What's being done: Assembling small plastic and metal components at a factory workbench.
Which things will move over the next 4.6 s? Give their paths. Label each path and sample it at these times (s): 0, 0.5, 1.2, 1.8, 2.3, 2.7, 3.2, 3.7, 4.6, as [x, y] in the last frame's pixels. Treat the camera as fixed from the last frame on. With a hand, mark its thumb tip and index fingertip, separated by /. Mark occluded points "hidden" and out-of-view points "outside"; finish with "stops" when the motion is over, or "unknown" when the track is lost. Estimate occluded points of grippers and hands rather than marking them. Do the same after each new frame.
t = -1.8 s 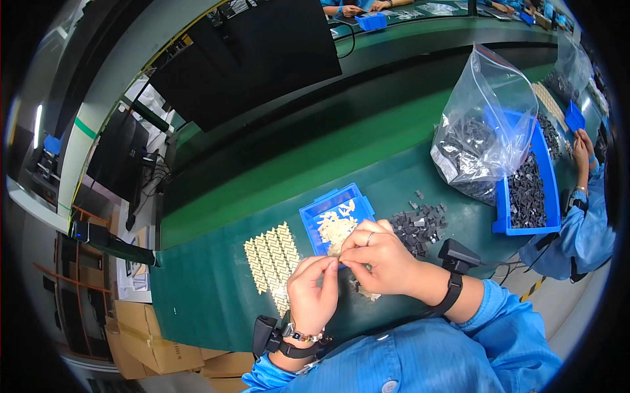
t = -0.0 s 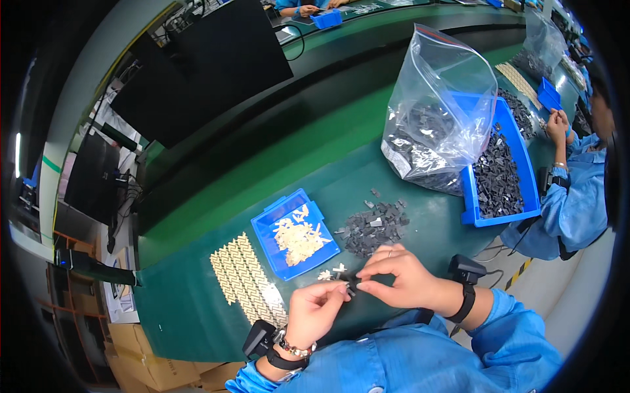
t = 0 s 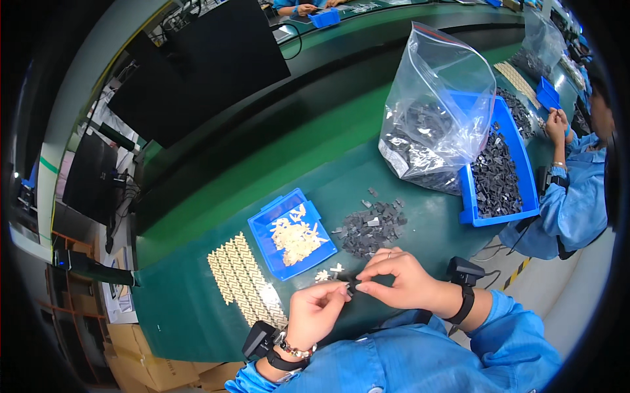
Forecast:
small flexible adhesive circuit piece: [350, 284] [365, 286] hidden hidden [344, 280] [343, 288] [343, 291] stops
small black plastic housing: hidden hidden [383, 248] [378, 251] [344, 282] [337, 296] [342, 297] stops
left hand: [343, 291]/[349, 285] [363, 300]/[363, 290] [361, 301]/[361, 289] [361, 291]/[362, 280] [345, 285]/[341, 273] [327, 295]/[331, 289] [328, 298]/[335, 294] stops
right hand: [361, 288]/[360, 280] [386, 286]/[387, 283] [386, 255]/[379, 230] [382, 255]/[384, 229] [350, 284]/[348, 258] [356, 297]/[353, 292] [351, 300]/[352, 296] stops

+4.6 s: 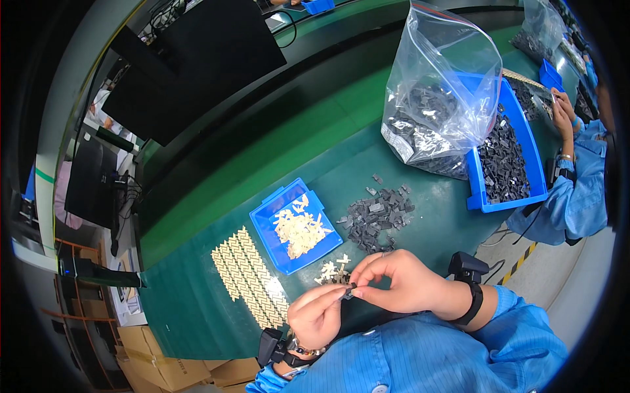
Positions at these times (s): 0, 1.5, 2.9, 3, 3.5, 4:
small flexible adhesive circuit piece: hidden hidden [354, 286] [354, 285] [353, 279] [317, 270]
left hand: [336, 294]/[342, 289] [346, 293]/[346, 286] [296, 273]/[281, 250] [297, 274]/[283, 252] [295, 275]/[286, 261] [317, 276]/[318, 268]
right hand: [356, 296]/[357, 290] [361, 303]/[349, 291] [362, 289]/[357, 283] [365, 288]/[359, 284] [360, 280]/[356, 278] [325, 270]/[320, 269]

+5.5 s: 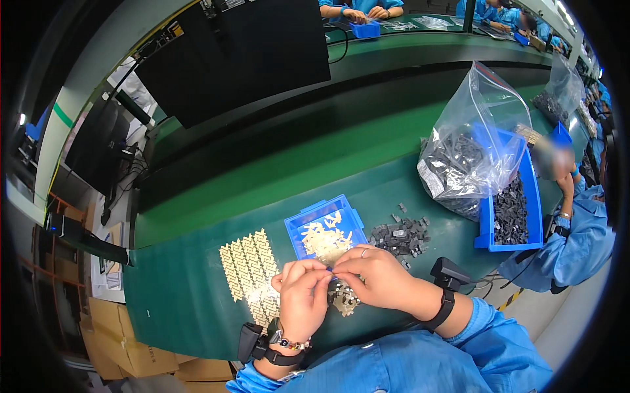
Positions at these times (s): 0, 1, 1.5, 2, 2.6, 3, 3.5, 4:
small flexible adhesive circuit piece: [332, 273] [338, 276] [339, 274] [360, 271] [368, 280] [374, 292] [384, 284] [371, 312]
left hand: [327, 278]/[327, 277] [332, 281]/[333, 278] [333, 276]/[334, 277] [308, 263]/[318, 257] [335, 334]/[325, 315] [333, 355]/[338, 347] [313, 264]/[325, 256] [365, 309]/[372, 313]
right hand: [344, 275]/[337, 271] [346, 280]/[342, 278] [351, 278]/[346, 276] [367, 275]/[363, 273] [377, 284]/[374, 281] [381, 294]/[379, 292] [392, 287]/[390, 285] [391, 313]/[381, 312]

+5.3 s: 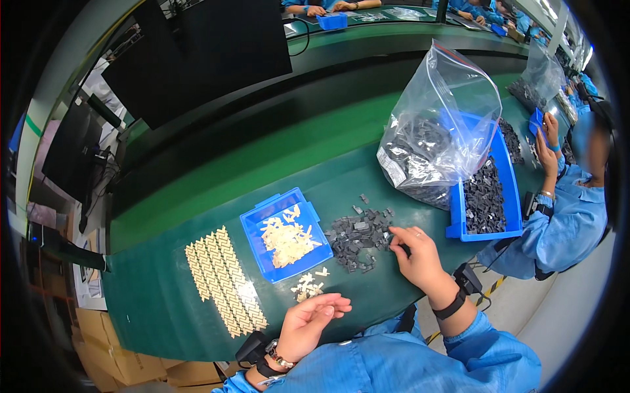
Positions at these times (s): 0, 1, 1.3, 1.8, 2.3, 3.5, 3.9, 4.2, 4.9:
small flexible adhesive circuit piece: hidden [333, 300] [334, 302] [333, 303] [332, 302] [327, 327] [341, 334] hidden hidden
small black plastic housing: [391, 244] [331, 303] [331, 305] [331, 305] [330, 306] [327, 327] [341, 335] [383, 293] hidden
right hand: [395, 247]/[392, 230] [341, 305]/[342, 305] [341, 308]/[341, 307] [338, 309]/[336, 303] [337, 308]/[336, 303] [342, 338]/[331, 330] [340, 339]/[333, 331] [382, 291]/[378, 289] [339, 289]/[336, 283]

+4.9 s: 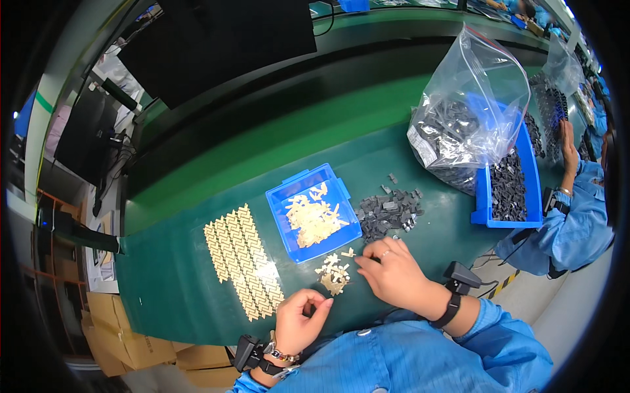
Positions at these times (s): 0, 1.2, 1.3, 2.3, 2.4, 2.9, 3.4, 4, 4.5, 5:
small flexible adhesive circuit piece: [356, 268] [334, 272] [333, 272] [315, 267] [315, 267] [316, 265] [310, 252] [313, 249] [316, 255] [319, 255]
left hand: [327, 302]/[320, 303] [330, 280]/[326, 270] [329, 280]/[324, 270] [310, 269]/[308, 271] [313, 271]/[307, 271] [312, 271]/[294, 262] [303, 259]/[287, 251] [307, 255]/[292, 248] [311, 261]/[297, 255] [313, 259]/[302, 254]
right hand: [364, 272]/[361, 265] [346, 277]/[339, 271] [345, 277]/[338, 270] [327, 275]/[322, 268] [328, 276]/[322, 270] [334, 272]/[324, 263] [334, 241]/[325, 233] [319, 254]/[317, 251] [318, 256]/[313, 257] [325, 258]/[319, 257]

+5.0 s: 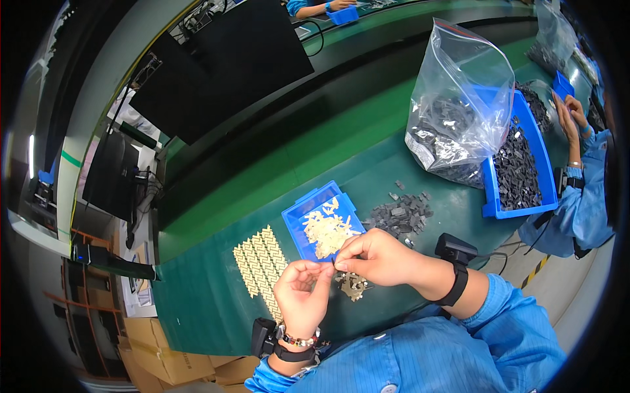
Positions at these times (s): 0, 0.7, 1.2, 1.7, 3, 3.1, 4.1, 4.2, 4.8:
small flexible adhesive circuit piece: [334, 265] [356, 250] [357, 274] [382, 280] [367, 281] [364, 281] [358, 296] stops
small black plastic housing: hidden hidden hidden hidden [367, 286] [364, 289] [355, 301] stops
left hand: [328, 269]/[318, 266] [308, 249]/[303, 244] [344, 281]/[342, 269] [366, 289]/[366, 275] [369, 295]/[363, 282] [368, 298]/[362, 285] [345, 303]/[347, 299] stops
right hand: [338, 268]/[334, 267] [362, 253]/[360, 249] [366, 281]/[365, 275] [393, 282]/[394, 280] [373, 291]/[374, 272] [369, 293]/[370, 274] [363, 305]/[365, 302] stops

